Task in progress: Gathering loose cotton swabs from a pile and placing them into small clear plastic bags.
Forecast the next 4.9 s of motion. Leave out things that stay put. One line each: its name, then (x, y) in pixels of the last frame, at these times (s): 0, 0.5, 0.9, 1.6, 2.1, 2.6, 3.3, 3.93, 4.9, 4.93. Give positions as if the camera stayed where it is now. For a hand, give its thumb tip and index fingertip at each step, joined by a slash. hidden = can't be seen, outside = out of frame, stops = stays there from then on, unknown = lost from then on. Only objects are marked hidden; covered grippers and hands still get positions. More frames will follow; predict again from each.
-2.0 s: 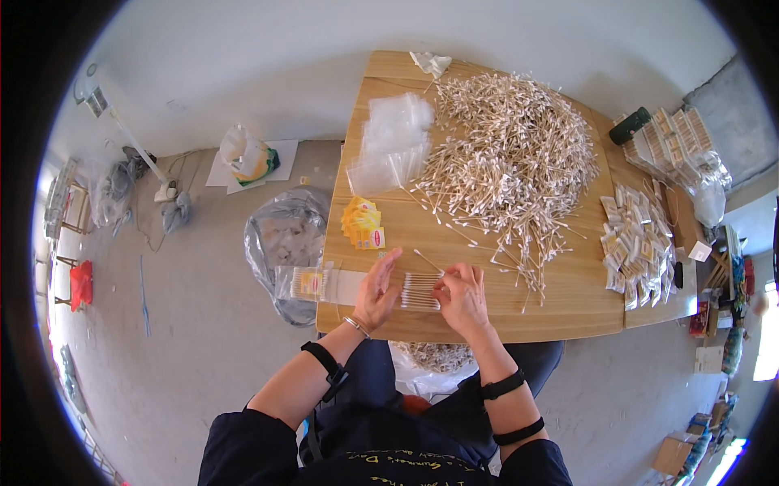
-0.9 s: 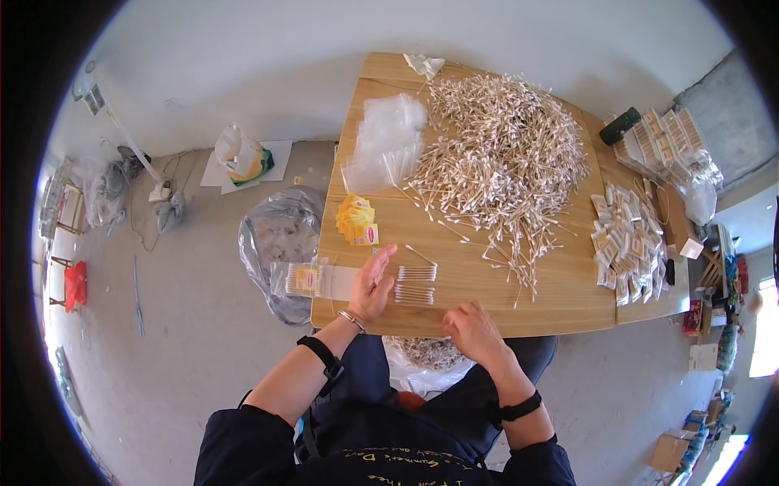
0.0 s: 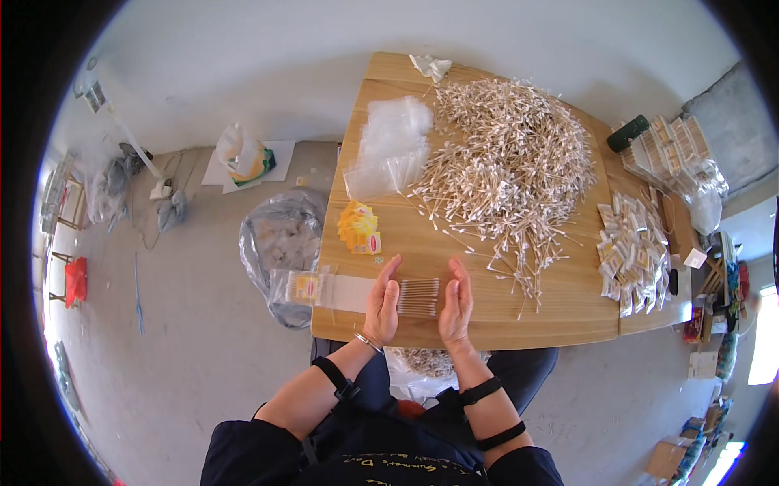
row of cotton swabs: (419, 298) (411, 298) (409, 300) (409, 298) (407, 296) stops
left hand: (391, 280)/(396, 259) (387, 282)/(394, 259) (384, 281)/(394, 259) (381, 279)/(392, 260) (378, 271)/(395, 256) (406, 347)/(402, 312) (413, 349)/(403, 304) (416, 341)/(401, 296) (417, 326)/(400, 286) (416, 326)/(401, 287)
right hand: (451, 280)/(447, 262) (438, 284)/(432, 264) (414, 317)/(427, 280) (442, 293)/(451, 268) (396, 317)/(422, 279) (391, 323)/(423, 276) (396, 318)/(420, 276) (395, 321)/(422, 276) (402, 318)/(422, 275) (402, 317)/(422, 275)

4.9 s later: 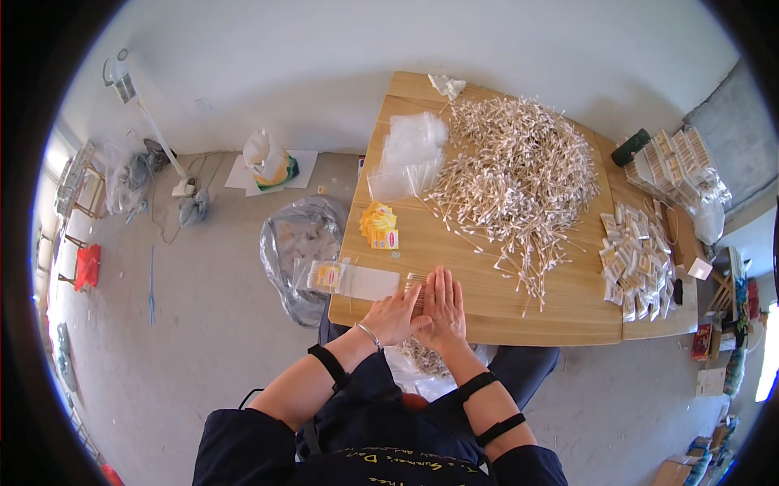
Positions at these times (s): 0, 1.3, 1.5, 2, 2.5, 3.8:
row of cotton swabs: (419, 289) (416, 292) (414, 293) (404, 291) (378, 287) (380, 287)
left hand: (427, 319)/(414, 283) (412, 300)/(411, 274) (404, 285)/(402, 263) (389, 275)/(397, 259) (362, 270)/(365, 257) (369, 271)/(372, 257)
right hand: (414, 312)/(435, 273) (401, 320)/(431, 281) (400, 317)/(428, 282) (392, 313)/(419, 284) (369, 308)/(394, 278) (369, 309)/(396, 278)

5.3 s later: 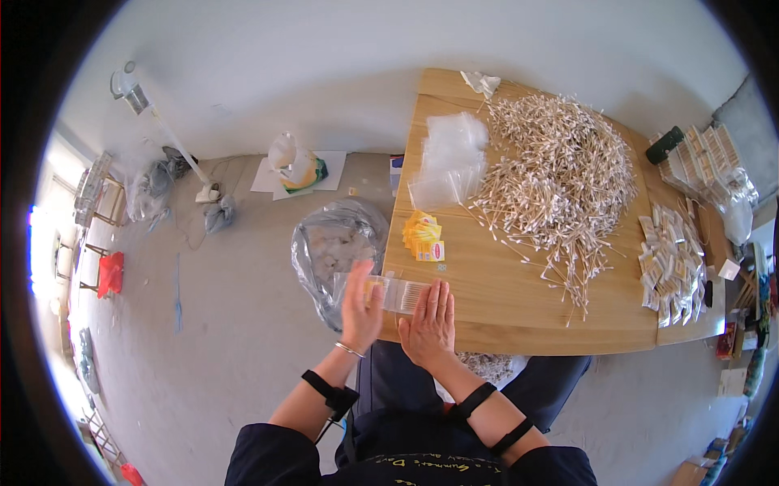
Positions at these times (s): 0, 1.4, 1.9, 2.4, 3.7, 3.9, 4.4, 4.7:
row of cotton swabs: (408, 296) (383, 295) hidden hidden hidden hidden hidden hidden
small bunch of cotton swabs: hidden hidden hidden hidden (501, 285) (506, 282) (520, 277) (524, 280)
left hand: (379, 287)/(370, 265) (339, 275)/(369, 261) (341, 277)/(370, 259) (356, 273)/(355, 259) (475, 262)/(480, 252) (475, 268)/(475, 263) (490, 271)/(489, 261) (463, 259)/(464, 255)
right hand: (402, 321)/(428, 288) (399, 285)/(415, 257) (377, 288)/(396, 256) (379, 292)/(394, 260) (511, 298)/(520, 280) (514, 295)/(519, 281) (530, 290)/(535, 281) (529, 290)/(535, 281)

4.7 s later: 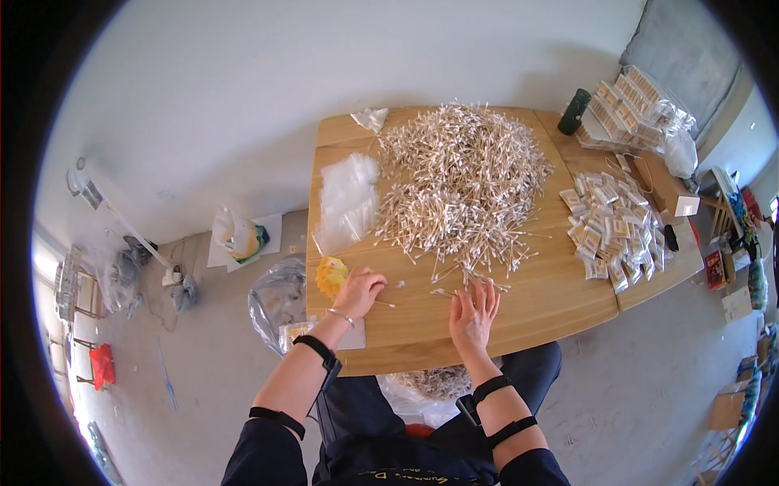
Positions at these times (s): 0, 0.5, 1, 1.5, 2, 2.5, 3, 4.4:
small bunch of cotton swabs: (448, 293) (433, 308) (412, 318) (421, 319) (405, 322) (415, 323) (417, 324) (413, 318)
left hand: (384, 289)/(384, 285) (404, 333)/(407, 327) (393, 317)/(392, 304) (393, 313)/(393, 309) (398, 317)/(397, 311) (409, 334)/(409, 322) (412, 335)/(409, 328) (399, 323)/(394, 297)
right hand: (456, 301)/(460, 291) (449, 302)/(449, 294) (432, 317)/(431, 304) (442, 317)/(444, 312) (419, 324)/(413, 314) (434, 298)/(438, 285) (450, 285)/(451, 284) (433, 299)/(429, 295)

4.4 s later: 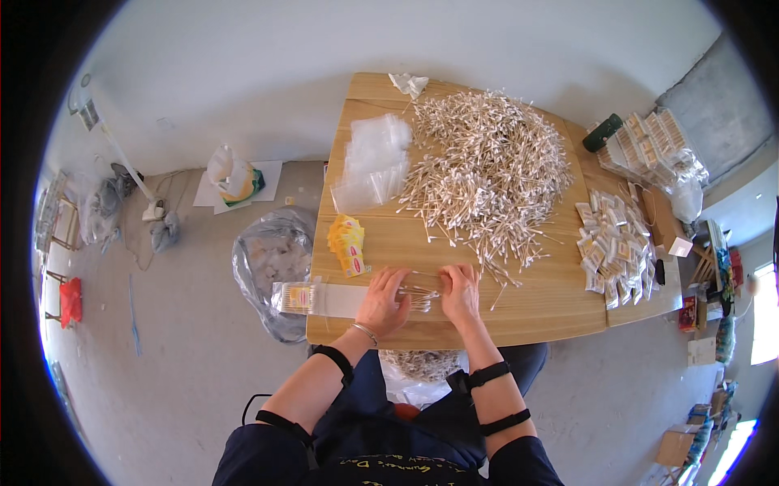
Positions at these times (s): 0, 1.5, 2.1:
left hand: (406, 298)/(407, 270) (414, 310)/(420, 294) (391, 299)/(389, 280)
right hand: (442, 279)/(439, 274) (423, 278)/(419, 276) (389, 350)/(407, 312)

